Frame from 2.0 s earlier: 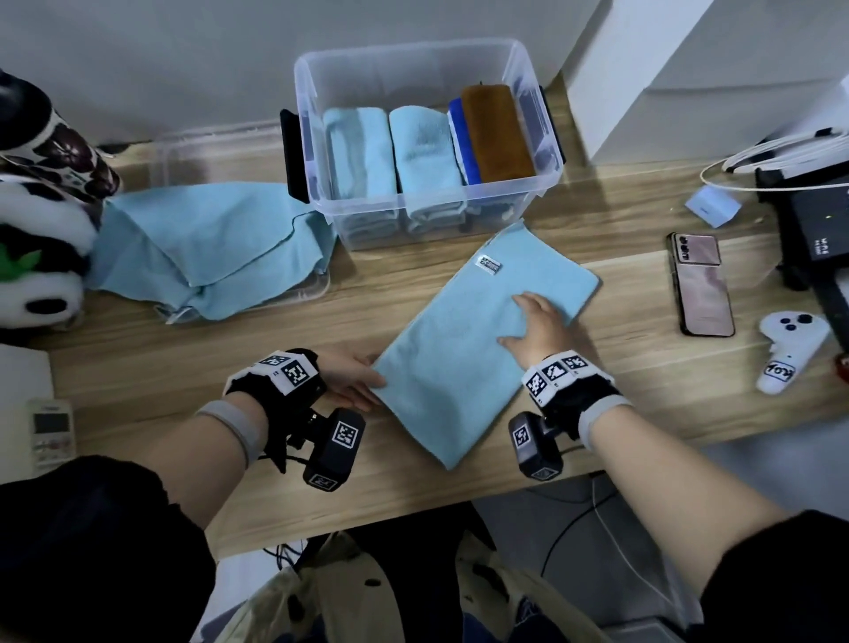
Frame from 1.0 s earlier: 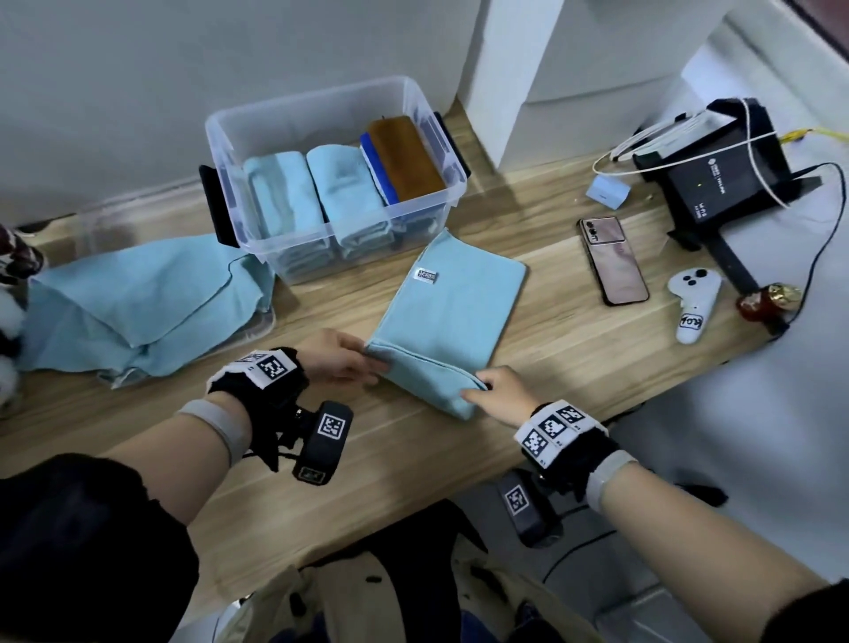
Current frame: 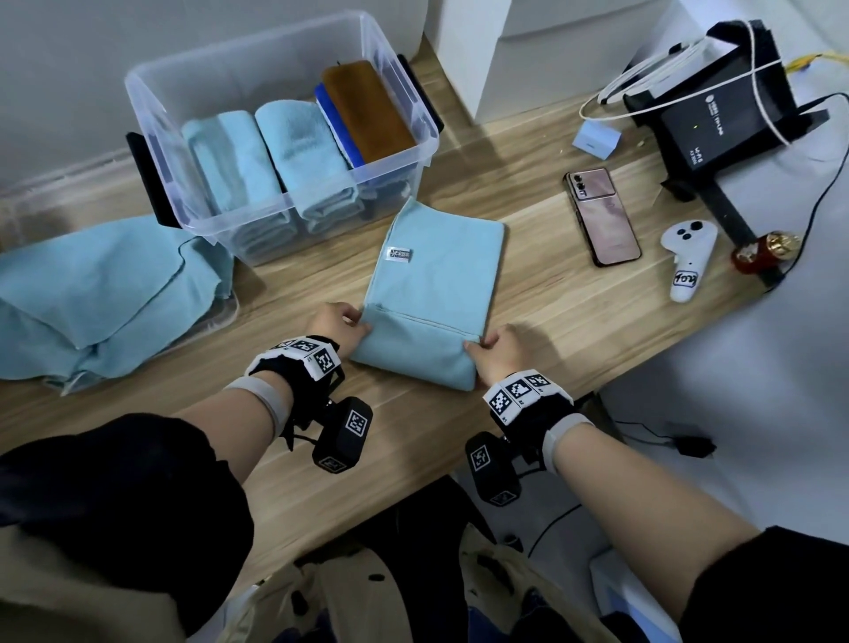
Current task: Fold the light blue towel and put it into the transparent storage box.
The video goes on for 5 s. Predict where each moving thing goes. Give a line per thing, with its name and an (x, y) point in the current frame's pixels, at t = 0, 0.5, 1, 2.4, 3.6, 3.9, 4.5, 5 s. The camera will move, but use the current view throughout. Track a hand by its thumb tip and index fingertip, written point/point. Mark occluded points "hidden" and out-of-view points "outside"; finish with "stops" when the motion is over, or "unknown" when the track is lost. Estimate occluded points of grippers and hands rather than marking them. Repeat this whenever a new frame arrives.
light blue towel: (432, 294) (422, 295) (422, 283) (404, 306) (404, 317) (407, 332) (366, 259) (275, 92)
left hand: (370, 325)/(362, 323) (364, 336)/(355, 318) (385, 340)/(377, 314) (372, 329)/(354, 303) (388, 318)/(376, 292) (392, 351)/(378, 358) (358, 267)/(347, 243) (251, 109)/(257, 90)
right hand: (463, 342)/(481, 343) (451, 373)/(427, 336) (452, 321)/(452, 309) (434, 317)/(445, 295) (418, 332)/(439, 354) (415, 319)/(426, 313) (371, 244)/(368, 227) (295, 26)/(300, 63)

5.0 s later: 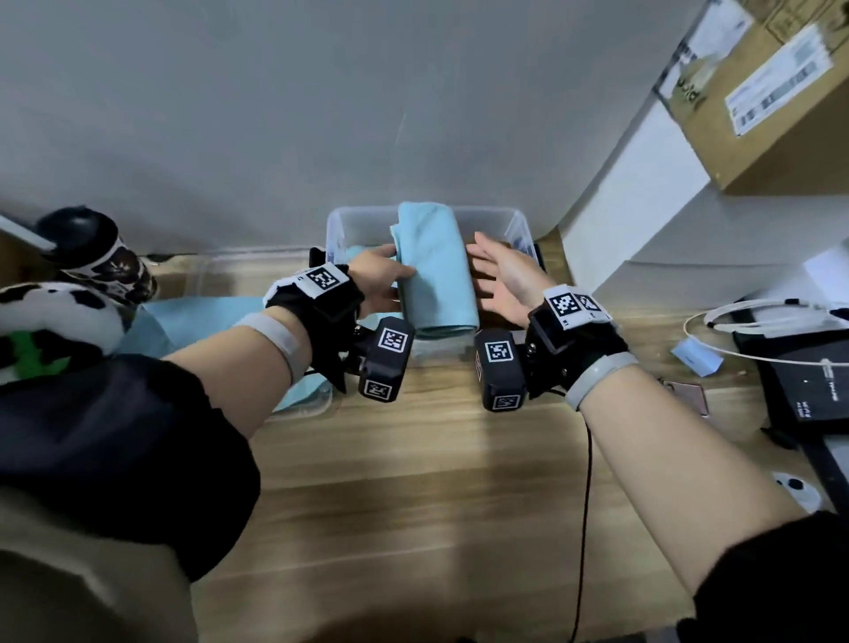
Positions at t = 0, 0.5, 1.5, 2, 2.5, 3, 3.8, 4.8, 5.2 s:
light blue towel: (199, 325) (199, 325) (199, 325) (233, 348) (353, 411) (448, 426) (472, 387) (455, 394) (442, 498)
left hand: (413, 275)/(421, 258) (421, 283)/(423, 276) (255, 418)/(257, 408) (236, 394)/(246, 392) (328, 383)/(328, 354) (373, 334)/(371, 353) (365, 348)/(349, 354) (314, 373)/(328, 380) (339, 489)/(333, 505)
right hand: (471, 235)/(461, 248) (460, 241)/(454, 272) (336, 407)/(333, 414) (307, 373)/(303, 384) (371, 389)/(343, 371) (560, 398)/(546, 372) (615, 337)/(619, 341) (642, 461)/(606, 421) (554, 532)/(547, 540)

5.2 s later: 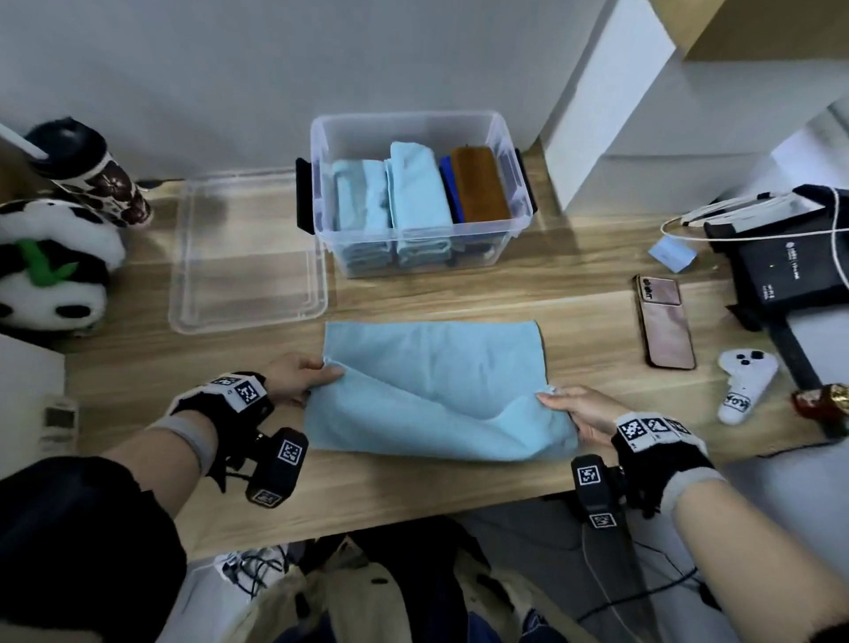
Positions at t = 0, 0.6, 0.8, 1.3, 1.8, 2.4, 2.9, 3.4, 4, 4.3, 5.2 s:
light blue towel: (438, 390) (436, 376) (433, 375) (438, 371) (446, 349) (481, 355) (505, 340) (499, 341) (502, 354) (501, 349) (498, 345)
left hand: (341, 370)/(338, 379) (328, 329)/(330, 336) (320, 334)/(325, 342) (352, 350)/(344, 347) (354, 354)/(345, 347) (396, 394)/(398, 359) (454, 348)/(462, 353) (430, 375)/(431, 371) (439, 374)/(436, 372) (433, 367)/(427, 370) (443, 359)/(436, 340)
right hand: (538, 398)/(532, 404) (535, 323)/(544, 341) (530, 320)/(535, 337) (527, 345)/(541, 340) (497, 340)/(512, 333) (523, 362)/(534, 329) (442, 397)/(442, 371) (488, 422)/(489, 425) (524, 410)/(521, 424) (522, 395)/(526, 414) (506, 407)/(496, 395)

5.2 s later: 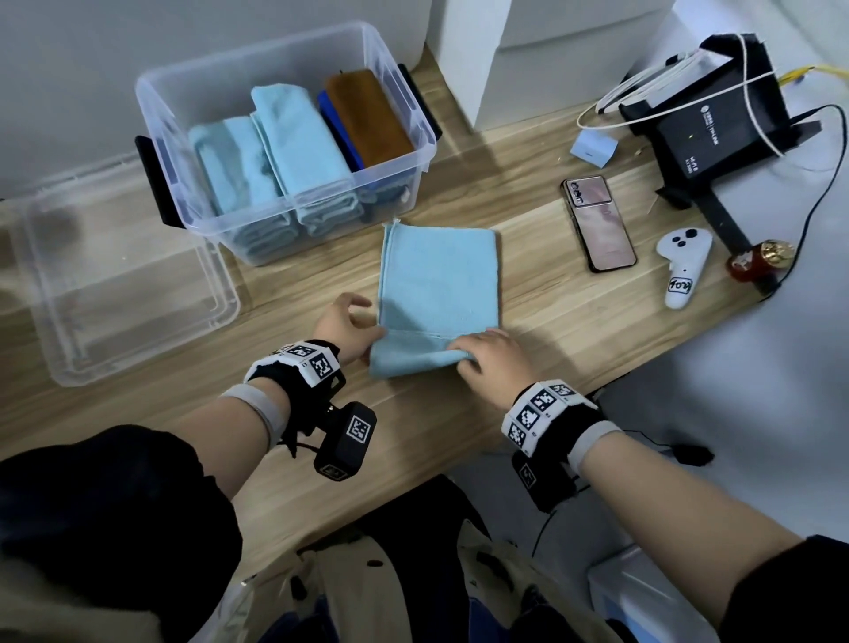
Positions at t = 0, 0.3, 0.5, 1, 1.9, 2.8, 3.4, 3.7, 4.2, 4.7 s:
light blue towel: (438, 297) (437, 299) (437, 301) (438, 300) (420, 313) (365, 331) (281, 156) (217, 97) (229, 158) (249, 288)
transparent storage box: (289, 142) (289, 142) (289, 142) (289, 142) (289, 142) (289, 142) (289, 142) (289, 142) (296, 125) (297, 142)
left hand: (385, 328)/(372, 309) (414, 336)/(409, 318) (393, 335)/(382, 324) (395, 309)/(379, 297) (328, 294)/(338, 308) (354, 353)/(343, 334) (182, 215)/(183, 201) (133, 204)/(128, 178) (183, 175)/(149, 160) (187, 200)/(161, 164)
right hand: (462, 359)/(449, 349) (465, 328)/(463, 331) (470, 317)/(480, 305) (480, 318)/(495, 314) (425, 306)/(427, 307) (356, 316)/(388, 319) (315, 161)/(299, 137) (271, 115)/(254, 115) (245, 155)/(257, 168) (312, 94)/(299, 107)

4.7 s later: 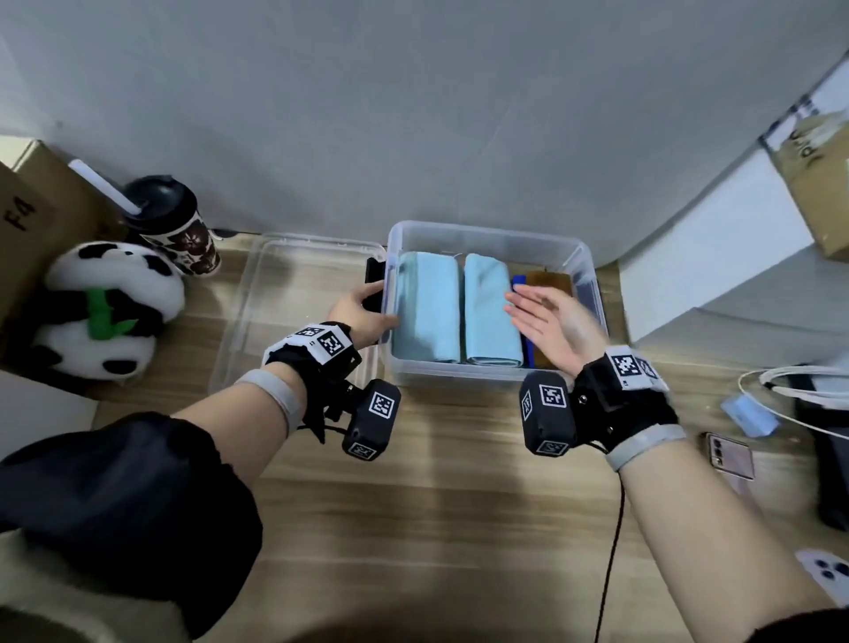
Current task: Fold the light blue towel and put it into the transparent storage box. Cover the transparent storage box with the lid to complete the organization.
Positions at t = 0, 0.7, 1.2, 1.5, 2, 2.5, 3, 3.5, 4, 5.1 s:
transparent storage box: (491, 305) (470, 384) (466, 406) stops
transparent box lid: (300, 308) (300, 308) (300, 308) (300, 308) (300, 308) (286, 307) (323, 215) (512, 306) (486, 351) (461, 375)
left hand: (393, 319)/(387, 280) (359, 411)/(356, 359) (328, 411)/(318, 395) (265, 433)/(282, 431) (276, 414)/(274, 426) (258, 390)/(255, 378) (219, 363)/(246, 342) (353, 367)/(351, 304) (340, 377)/(355, 382) (334, 415)/(351, 423)
right hand: (532, 291)/(512, 290) (595, 414)/(596, 405) (592, 441)/(596, 431) (597, 447)/(601, 429) (608, 462)/(614, 435) (605, 452)/(610, 424) (618, 420)/(617, 395) (732, 372)/(634, 368) (638, 432)/(621, 400) (576, 429)/(583, 407)

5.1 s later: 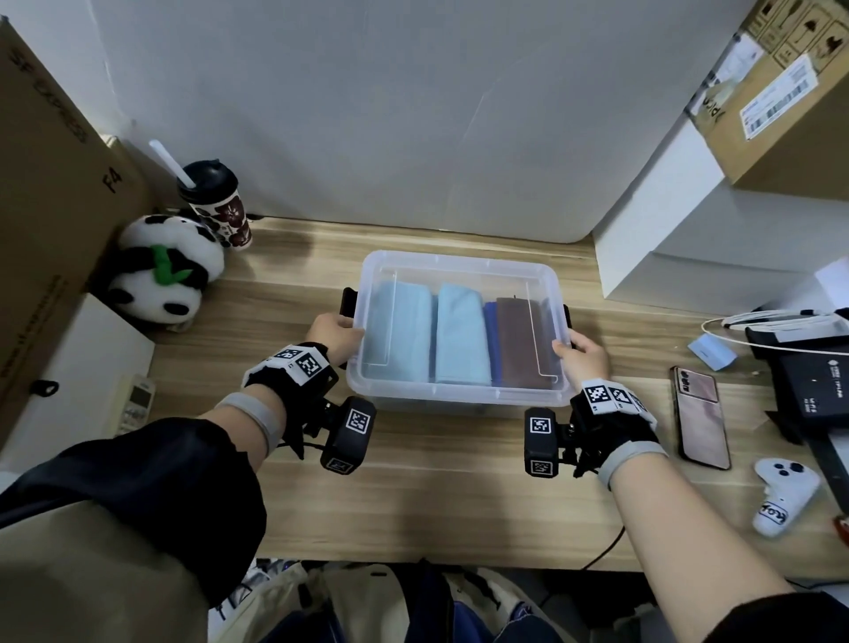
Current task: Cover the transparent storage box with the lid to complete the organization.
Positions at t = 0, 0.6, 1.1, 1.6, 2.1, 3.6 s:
transparent box lid: (459, 326) (404, 313) (409, 319) (409, 325) (407, 319) (407, 309)
left hand: (354, 333)/(368, 338) (309, 312)/(309, 313) (309, 263)/(303, 292) (318, 244)/(299, 274) (317, 284)/(285, 299) (308, 302)/(303, 305)
right hand: (553, 344)/(560, 331) (495, 318)/(505, 322) (500, 276)/(506, 289) (482, 261)/(498, 285) (487, 290)/(507, 313) (499, 303)/(510, 310)

